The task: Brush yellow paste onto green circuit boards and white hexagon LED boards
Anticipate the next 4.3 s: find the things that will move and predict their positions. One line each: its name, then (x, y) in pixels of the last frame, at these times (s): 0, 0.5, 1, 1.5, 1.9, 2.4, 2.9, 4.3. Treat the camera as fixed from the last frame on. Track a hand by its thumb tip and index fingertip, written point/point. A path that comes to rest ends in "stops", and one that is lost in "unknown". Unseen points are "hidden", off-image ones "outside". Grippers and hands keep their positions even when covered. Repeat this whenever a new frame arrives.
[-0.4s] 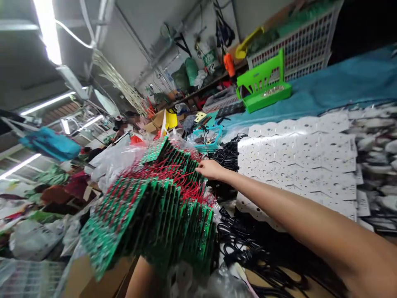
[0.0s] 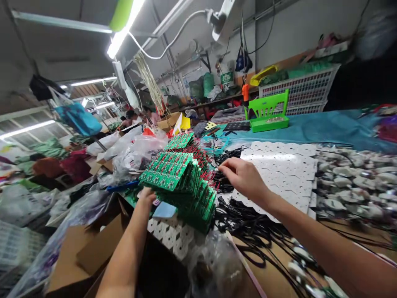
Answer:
stack of green circuit boards with red wires: (180, 182) (180, 182) (187, 180) (185, 176) (188, 175) (187, 173) (179, 183) (179, 183)
clear plastic bag with paste container: (214, 263) (214, 263) (214, 263) (214, 263) (214, 263) (214, 263) (206, 275) outside

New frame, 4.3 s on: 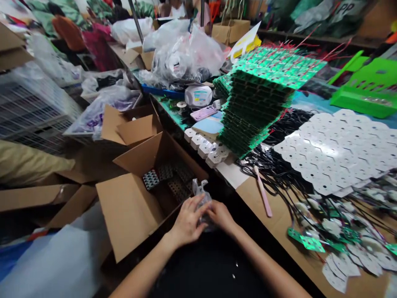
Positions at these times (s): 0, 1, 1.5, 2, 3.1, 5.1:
clear plastic bag with paste container: (202, 200) (174, 131) (186, 110) hidden (251, 105) hidden
left hand: (201, 220)/(205, 201) (173, 133)/(169, 132) (183, 115)/(176, 109) unknown
right hand: (206, 209)/(204, 211) (235, 220)/(233, 224) (230, 214)/(226, 215) (228, 213)/(223, 211) (289, 137)/(278, 131) unknown

